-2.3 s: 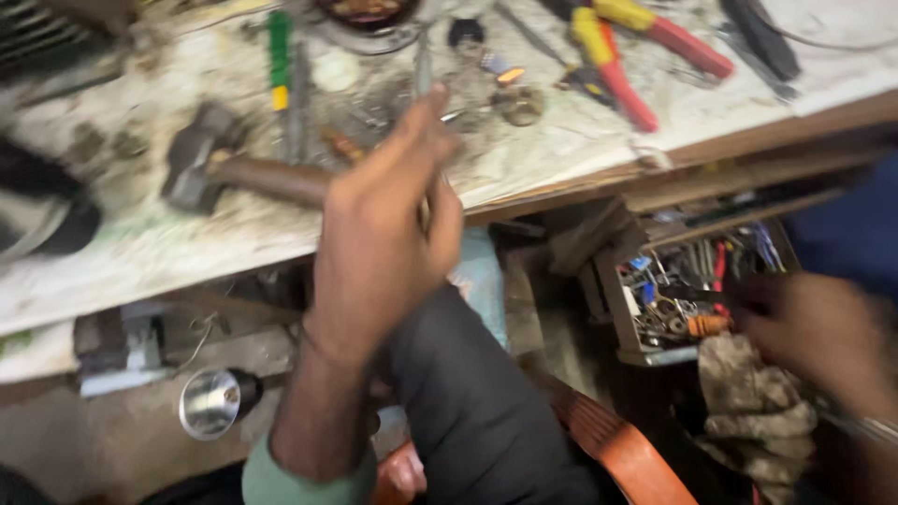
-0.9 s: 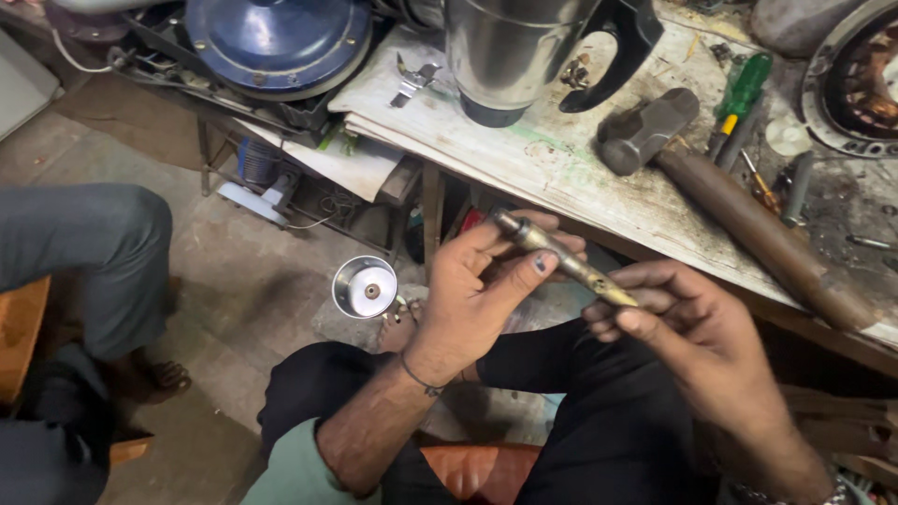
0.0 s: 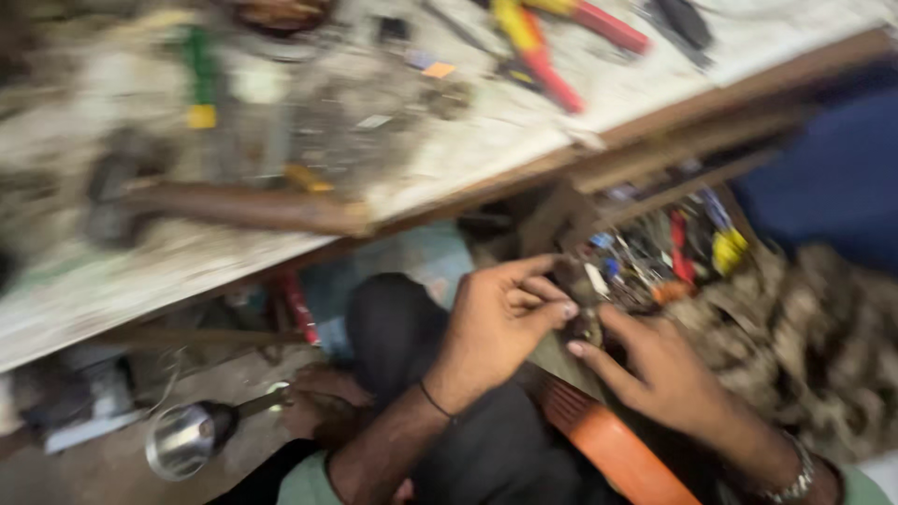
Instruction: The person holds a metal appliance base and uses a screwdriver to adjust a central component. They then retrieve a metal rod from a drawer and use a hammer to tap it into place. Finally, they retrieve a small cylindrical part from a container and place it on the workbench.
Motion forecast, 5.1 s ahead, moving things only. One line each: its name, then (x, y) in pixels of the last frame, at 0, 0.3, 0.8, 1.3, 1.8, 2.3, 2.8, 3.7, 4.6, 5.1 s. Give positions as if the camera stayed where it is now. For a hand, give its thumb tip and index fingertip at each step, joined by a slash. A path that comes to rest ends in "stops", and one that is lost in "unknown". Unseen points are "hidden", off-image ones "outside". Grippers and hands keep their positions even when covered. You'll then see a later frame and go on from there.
wooden-handled sledge hammer: (217, 203) (217, 203) (217, 203) (217, 203) (217, 203) (217, 203) (178, 210) (349, 332) (366, 361) (258, 409)
brass-tipped metal rod: (579, 302) (624, 357) hidden hidden hidden hidden hidden hidden hidden hidden
stepped steel punch rod: hidden hidden hidden hidden (666, 260) (420, 314) outside (193, 438) (195, 441) (202, 434)
left hand: (567, 308)/(567, 263) (593, 305)/(580, 277) (583, 282)/(579, 267) (551, 269)/(548, 253) (582, 280)/(580, 254) (436, 351)/(431, 300) (39, 497)/(14, 497) (204, 442)/(180, 436) (207, 445)/(181, 439) (215, 440)/(189, 430)
right hand: (580, 352)/(592, 334) (612, 368)/(615, 374) (671, 277)/(684, 261) (615, 311)/(616, 309) (666, 241)/(653, 234) (457, 247)/(450, 243) (256, 298)/(243, 251) (368, 352)/(367, 320) (375, 377)/(375, 349) (276, 434)/(270, 405)

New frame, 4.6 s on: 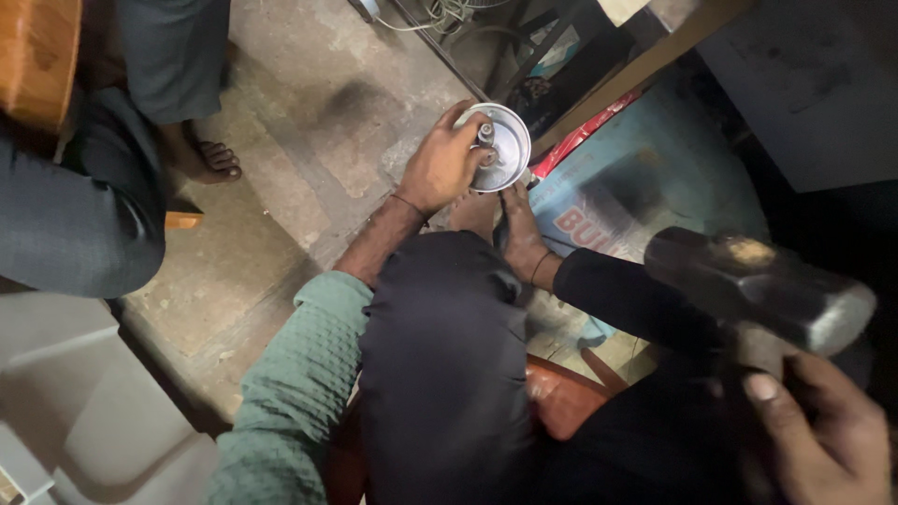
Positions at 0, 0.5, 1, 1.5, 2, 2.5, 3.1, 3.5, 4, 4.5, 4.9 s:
wooden-handled sledge hammer: (762, 358) (680, 268) (536, 157) (656, 124) (674, 97) (572, 124) (678, 115) (582, 163) (688, 221) (695, 242) (685, 251)
stepped steel punch rod: (485, 140) (488, 140) (488, 137) (487, 134) (487, 132) (489, 133) (484, 130) (481, 129) (477, 126) (465, 114) (469, 121)
left hand: (486, 156)/(483, 123) (487, 157)/(488, 122) (481, 151)/(484, 108) (481, 154)/(480, 116) (482, 155)/(480, 123) (479, 154)/(482, 115) (486, 152)/(483, 120) (477, 160)/(475, 122) (482, 147)/(474, 118) (472, 131)/(452, 88) (472, 141)/(464, 104)
right hand: (752, 381)/(756, 348) (657, 305)/(669, 270) (529, 193)/(546, 134) (579, 160)/(602, 118) (552, 142)/(603, 56) (531, 157)/(568, 99) (585, 137)/(624, 93) (562, 206)/(580, 184) (671, 250)/(665, 219) (680, 266)/(672, 249) (671, 273)/(664, 256)

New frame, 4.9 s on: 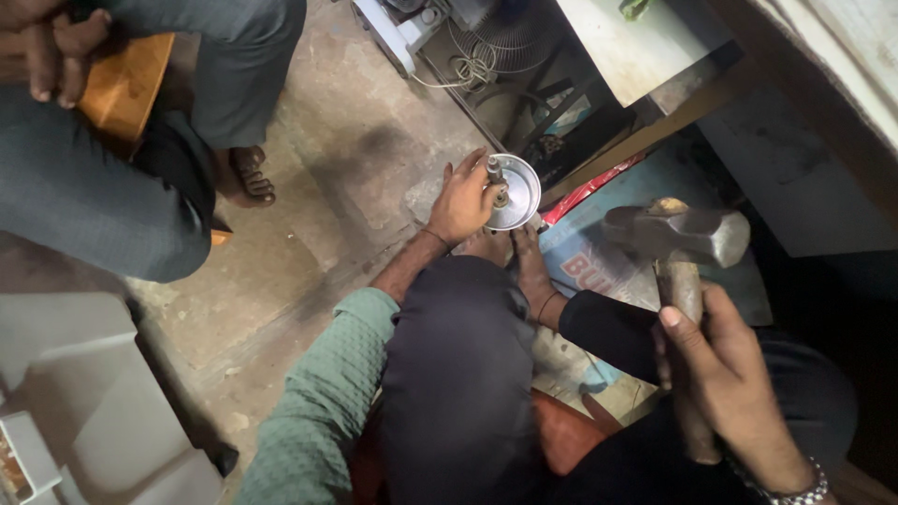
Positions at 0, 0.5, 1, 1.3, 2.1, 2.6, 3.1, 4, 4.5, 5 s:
wooden-handled sledge hammer: (681, 297) (666, 296) (547, 204) (727, 191) (624, 210) (665, 191) (620, 196) (634, 199) (684, 275) (684, 304)
stepped steel punch rod: (495, 174) (501, 179) (507, 180) (511, 181) (511, 182) (510, 182) (515, 183) (515, 184) (503, 177) (515, 174)
left hand: (497, 191)/(492, 159) (501, 198)/(497, 171) (499, 199)/(501, 164) (506, 199)/(504, 168) (509, 204)/(510, 171) (514, 200)/(514, 167) (512, 203)/(510, 171) (511, 202)/(512, 170) (526, 174)/(520, 185) (527, 173)/(522, 170)
right hand: (668, 314)/(662, 300) (649, 313)/(646, 287) (538, 226)/(557, 196) (657, 238)/(681, 201) (610, 249)/(635, 226) (654, 236)/(677, 202) (604, 227)/(626, 206) (610, 218)/(622, 204) (666, 289)/(670, 272) (664, 316)/(671, 280)

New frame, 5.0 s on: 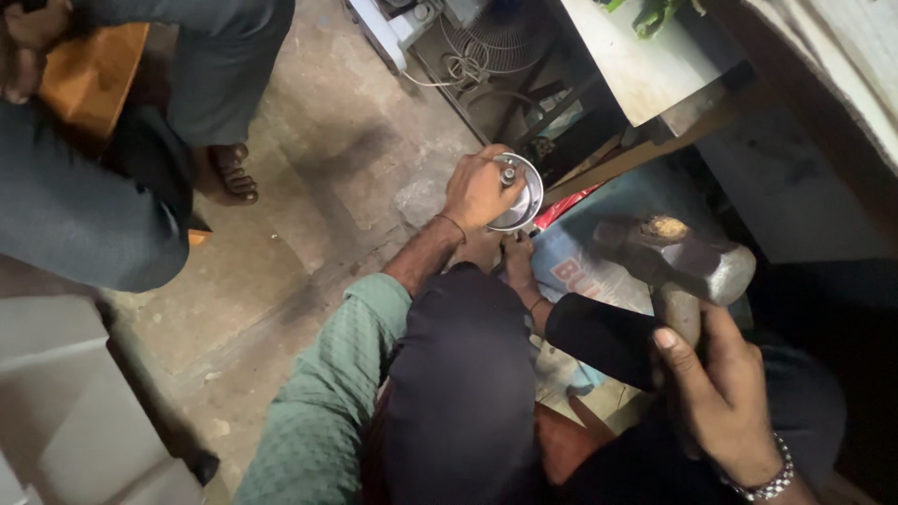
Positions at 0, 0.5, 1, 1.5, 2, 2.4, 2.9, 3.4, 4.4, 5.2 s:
wooden-handled sledge hammer: (678, 316) (668, 321) (565, 210) (711, 210) (819, 228) (870, 180) (826, 214) (572, 210) (692, 239) (658, 222)
stepped steel punch rod: (508, 177) (502, 177) (512, 181) (522, 185) stops
left hand: (520, 177)/(515, 173) (517, 177)/(513, 176) (516, 193)/(518, 164) (532, 193)/(517, 184) (534, 192)/(518, 182) (531, 188)/(514, 181) (527, 194)/(515, 182) (525, 200)/(514, 188) (526, 195)/(511, 187) (533, 197)/(519, 187)
right hand: (658, 328)/(665, 290) (653, 335)/(658, 313) (558, 231)/(576, 199) (657, 233)/(677, 223) (759, 265)/(731, 234) (770, 244)/(746, 215) (658, 237)/(653, 211) (584, 246)/(609, 227) (655, 266)/(669, 255) (643, 257)/(664, 243)

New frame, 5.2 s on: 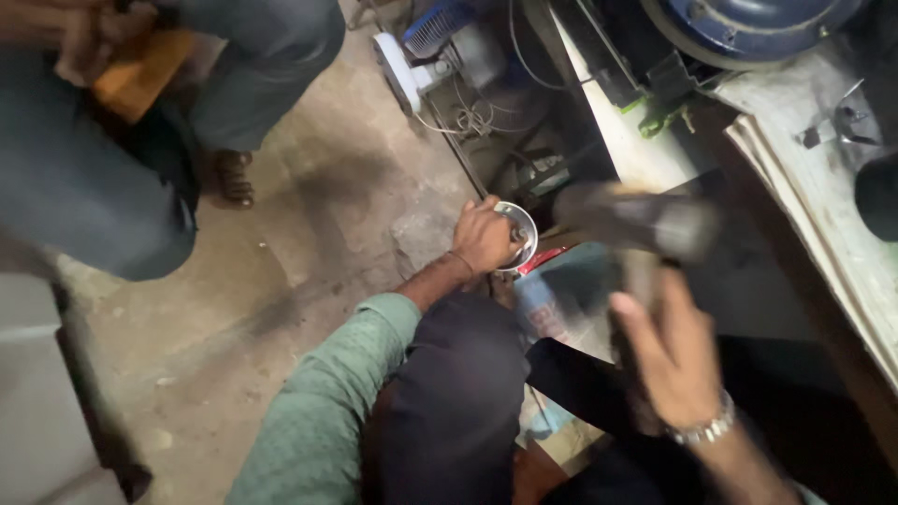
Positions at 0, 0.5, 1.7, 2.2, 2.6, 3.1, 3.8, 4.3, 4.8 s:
wooden-handled sledge hammer: (640, 281) (743, 309) (630, 289) (762, 308) (747, 290) (652, 354) hidden hidden hidden
small steel mixer jar with black base: (508, 236) (508, 236) (508, 236) (508, 236) (508, 236) (508, 236) (496, 227) (475, 189) (679, 296)
stepped steel punch rod: (516, 234) (517, 237) (517, 236) (516, 236) (520, 236) (516, 238) (475, 211) (410, 143) (444, 166)
left hand: (527, 244)/(515, 233) (524, 245)/(511, 236) (522, 248)/(517, 237) (521, 248)/(505, 240) (521, 246)/(507, 237) (521, 248)/(507, 238) (492, 200)/(497, 212) (440, 132)/(462, 142) (571, 194)/(637, 209)
right hand: (626, 308)/(642, 299) (679, 332)/(685, 296) (623, 320)/(633, 299) (653, 325)/(665, 309) (672, 306)/(693, 293) (641, 367)/(657, 358) (480, 279)/(498, 251) (689, 374)/(757, 331) (645, 372)/(786, 316)

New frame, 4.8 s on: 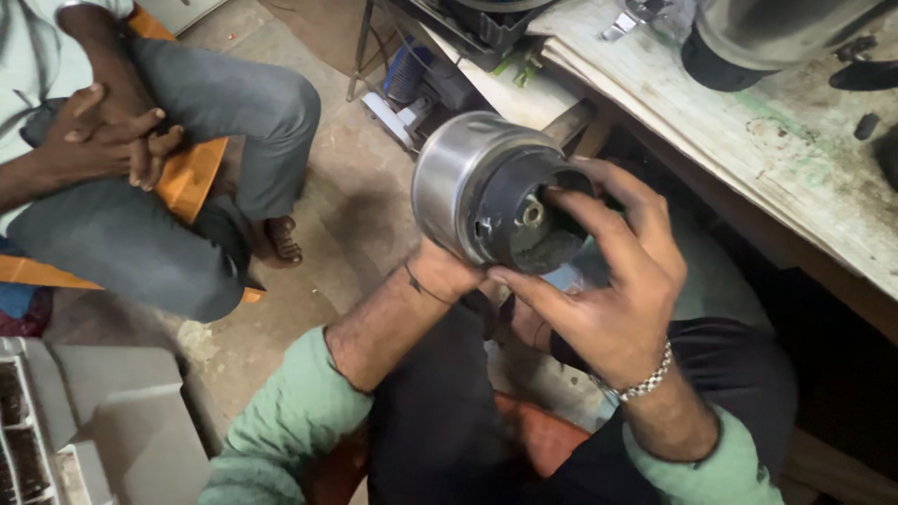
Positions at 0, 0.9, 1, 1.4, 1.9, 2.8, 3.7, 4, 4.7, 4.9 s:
small steel mixer jar with black base: (498, 194) (531, 213) (529, 217) (532, 229) (542, 214) (536, 183) (482, 228) stops
stepped steel punch rod: (397, 175) (449, 193) (451, 191) (455, 190) (441, 174) (415, 188) (445, 209) (446, 205) (470, 219) (476, 223)
left hand: (466, 157)/(522, 151) (478, 175)/(533, 166) (478, 174)/(536, 168) (469, 187)/(525, 190) (463, 161)/(513, 167) (390, 157)/(434, 186) (458, 220)/(450, 210) (457, 213)/(452, 209) (472, 227)/(465, 208) (477, 233)/(475, 212)
right hand: (489, 260)/(553, 176) (530, 278)/(586, 202) (526, 280)/(589, 195) (509, 293)/(596, 191) (510, 269)/(589, 182) (579, 218)/(581, 172) (513, 225)/(511, 220) (514, 235)/(516, 222) (516, 245)/(526, 223) (538, 262)/(545, 239)

